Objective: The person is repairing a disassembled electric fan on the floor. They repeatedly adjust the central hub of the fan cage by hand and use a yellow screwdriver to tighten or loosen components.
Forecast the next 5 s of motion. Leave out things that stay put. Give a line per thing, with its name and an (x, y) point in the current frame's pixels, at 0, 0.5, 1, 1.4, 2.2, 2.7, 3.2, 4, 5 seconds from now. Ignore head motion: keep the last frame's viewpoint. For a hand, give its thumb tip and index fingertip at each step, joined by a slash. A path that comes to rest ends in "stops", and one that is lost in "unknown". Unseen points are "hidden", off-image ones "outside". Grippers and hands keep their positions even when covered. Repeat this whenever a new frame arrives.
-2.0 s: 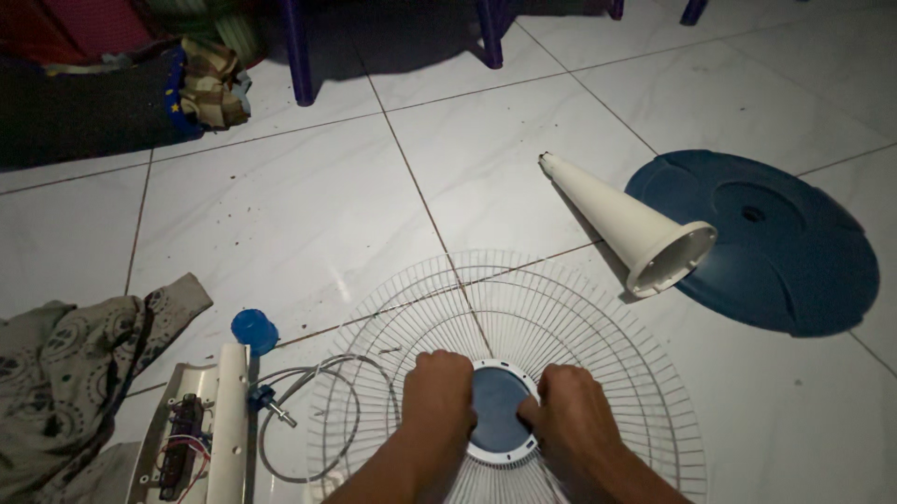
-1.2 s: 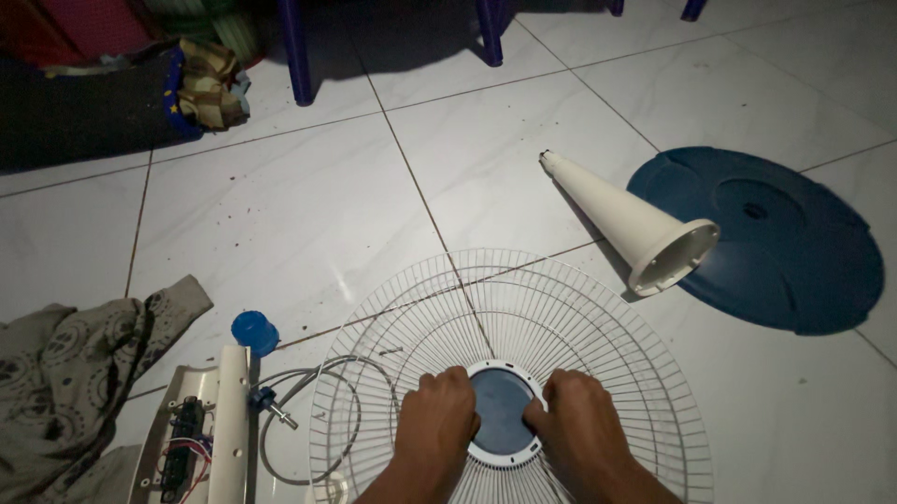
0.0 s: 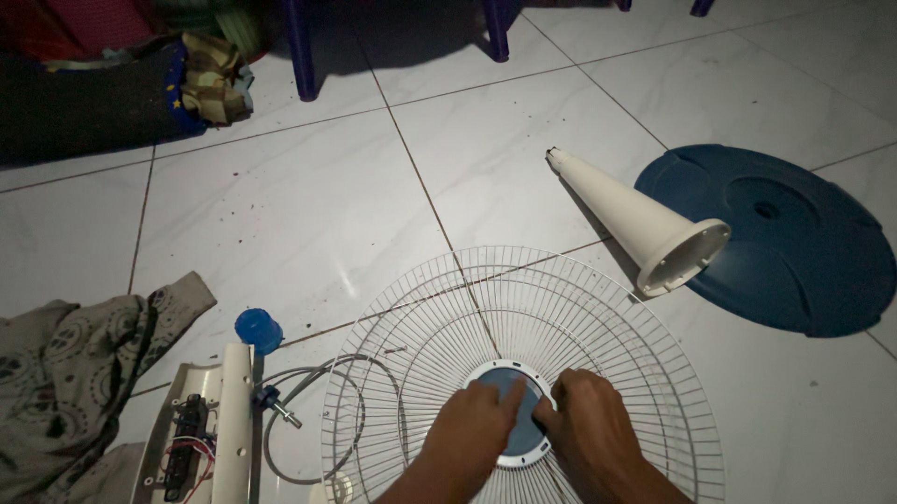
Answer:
left hand: (504, 429)/(516, 383) (502, 434)/(522, 380) (494, 432)/(522, 377) (494, 436)/(522, 380) (512, 424)/(524, 385) (493, 438)/(523, 381) (492, 426)/(521, 376) (508, 417)/(520, 361) (501, 415)/(509, 387)
right hand: (541, 406)/(562, 406) (542, 406)/(560, 409) (557, 373)/(554, 366) (563, 356)/(553, 363) (552, 373)/(544, 374) (550, 376)/(552, 378) (545, 369)/(547, 370) (539, 373)/(538, 376) (542, 363)/(543, 367)

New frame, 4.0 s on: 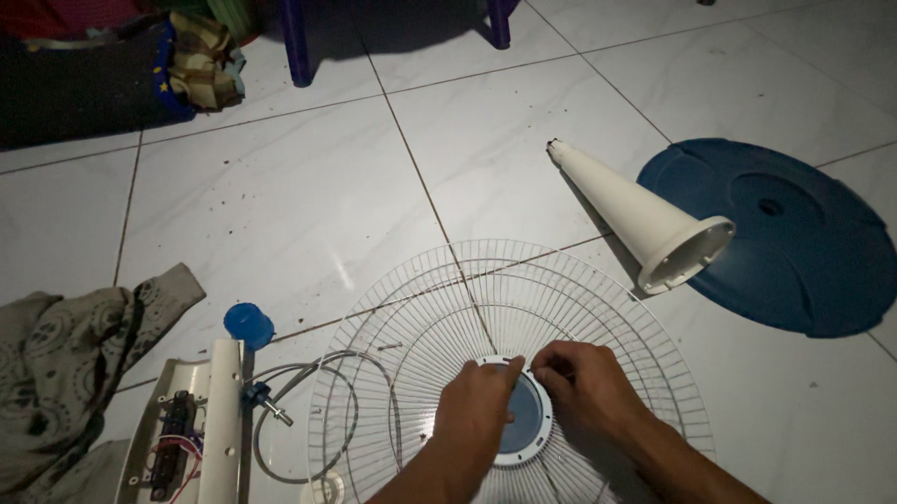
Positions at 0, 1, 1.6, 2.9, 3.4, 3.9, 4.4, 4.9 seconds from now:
white wire fan cage with blue hub: (506, 409) (506, 409) (506, 404) (504, 385) (514, 382) stops
left hand: (505, 416)/(518, 359) (498, 414)/(507, 385) (492, 413)/(513, 370) (503, 403)/(516, 399) (514, 409)/(516, 406) (517, 412)/(508, 409) (507, 439)/(510, 424) (505, 444)/(509, 421)
right hand: (538, 372)/(537, 375) (541, 362)/(541, 366) (540, 360)/(541, 363) (552, 423)/(533, 409) (534, 447)/(537, 424) stops

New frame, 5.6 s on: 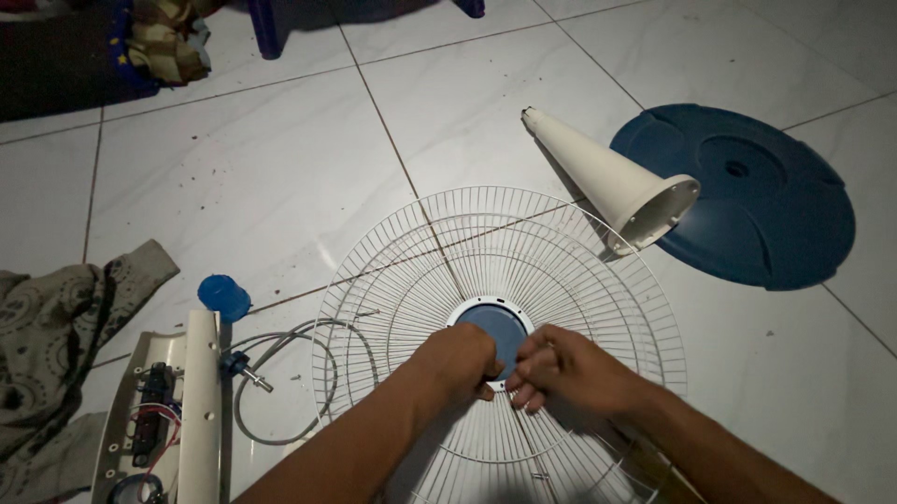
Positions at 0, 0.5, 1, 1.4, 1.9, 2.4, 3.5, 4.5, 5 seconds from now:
right hand: (528, 362)/(517, 360) (515, 381)/(510, 378) (512, 387)/(519, 385) (519, 385)/(522, 387) (508, 389)/(509, 403) (502, 388)/(513, 403) (503, 386)/(506, 383) (514, 393)/(506, 394) (502, 389)/(501, 380)

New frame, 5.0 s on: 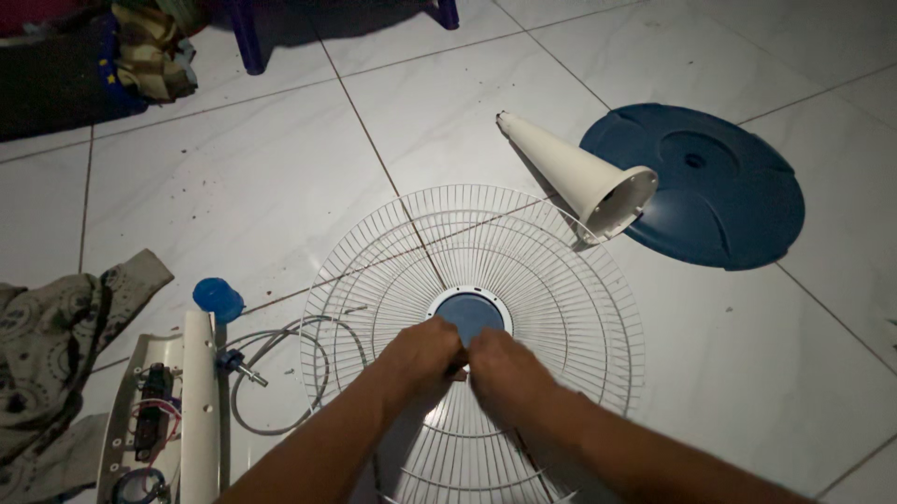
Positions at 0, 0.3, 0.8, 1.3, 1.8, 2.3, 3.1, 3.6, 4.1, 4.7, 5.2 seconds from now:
yellow screwdriver: hidden hidden (622, 420) (622, 420) (656, 289) (580, 316) (480, 353) hidden hidden hidden hidden
left hand: (460, 373)/(460, 369) (462, 377)/(458, 369) (463, 368)/(459, 366) (468, 369)/(476, 365) (466, 370)/(480, 356) (469, 357)/(455, 346) (461, 364)/(468, 354) (466, 363)/(462, 353) (456, 362)/(456, 357) (466, 359)/(463, 352) (463, 368)/(459, 360)
right hand: (482, 370)/(481, 362) (488, 368)/(479, 363) (481, 371)/(483, 362) (674, 452)/(685, 451) (643, 329)/(651, 326) (505, 347)/(512, 338) (499, 354)/(507, 344) (495, 353)/(506, 343) (473, 362)/(482, 356) (481, 354)/(480, 353) (484, 356)/(483, 355)

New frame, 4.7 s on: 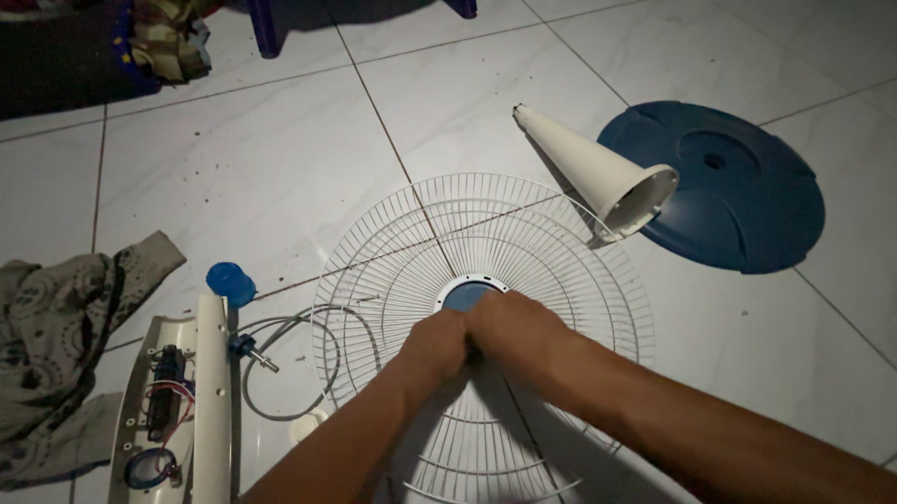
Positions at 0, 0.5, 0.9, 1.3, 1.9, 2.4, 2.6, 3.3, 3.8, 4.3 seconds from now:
yellow screwdriver: hidden hidden hidden hidden (511, 261) (510, 290) (521, 261) (522, 255) (537, 268) (549, 288)
left hand: (474, 348)/(472, 341) (472, 357)/(467, 349) (477, 357)/(480, 355) (469, 352)/(465, 348) (457, 342)/(448, 339) (441, 308)/(448, 310) (459, 283)/(469, 287) (491, 274)/(488, 268) (470, 337)/(474, 317) (475, 354)/(471, 343)
right hand: (491, 343)/(489, 342) (494, 344)/(493, 344) (498, 342)/(513, 329) (490, 349)/(490, 349) (521, 252)/(536, 297) (522, 279)/(533, 327) (530, 265)/(524, 314) (495, 284)/(496, 280) (527, 285)/(529, 311) (533, 314)/(528, 319)

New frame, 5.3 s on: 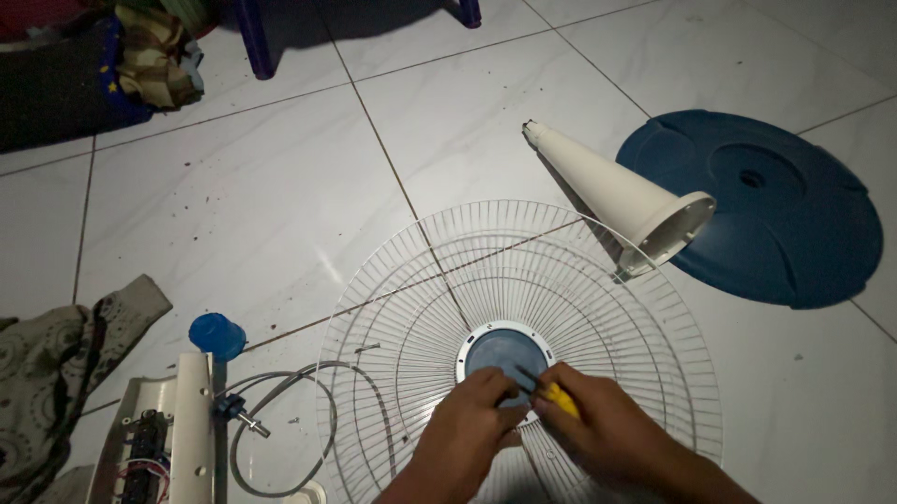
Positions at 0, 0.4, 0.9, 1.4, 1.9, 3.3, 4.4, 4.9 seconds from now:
white wire fan cage with blue hub: (506, 374) (510, 375) (506, 371) (509, 373) (508, 376) (507, 385) (509, 392) (502, 386)
yellow screwdriver: (554, 393) (549, 386) (549, 386) (531, 403) (532, 399) hidden hidden hidden
left hand: (519, 447)/(527, 411) (514, 439)/(511, 414) (506, 435)/(523, 396) (505, 437)/(520, 406) (506, 443)/(519, 406) (510, 432)/(514, 424) (518, 435)/(543, 422) (504, 428)/(513, 417)
right hand: (535, 406)/(540, 399) (537, 401)/(542, 396) (530, 403)/(532, 406) (522, 424)/(531, 433) (524, 424)/(537, 419) (535, 424)/(548, 419) (536, 404)/(547, 390) (512, 425)/(512, 415)

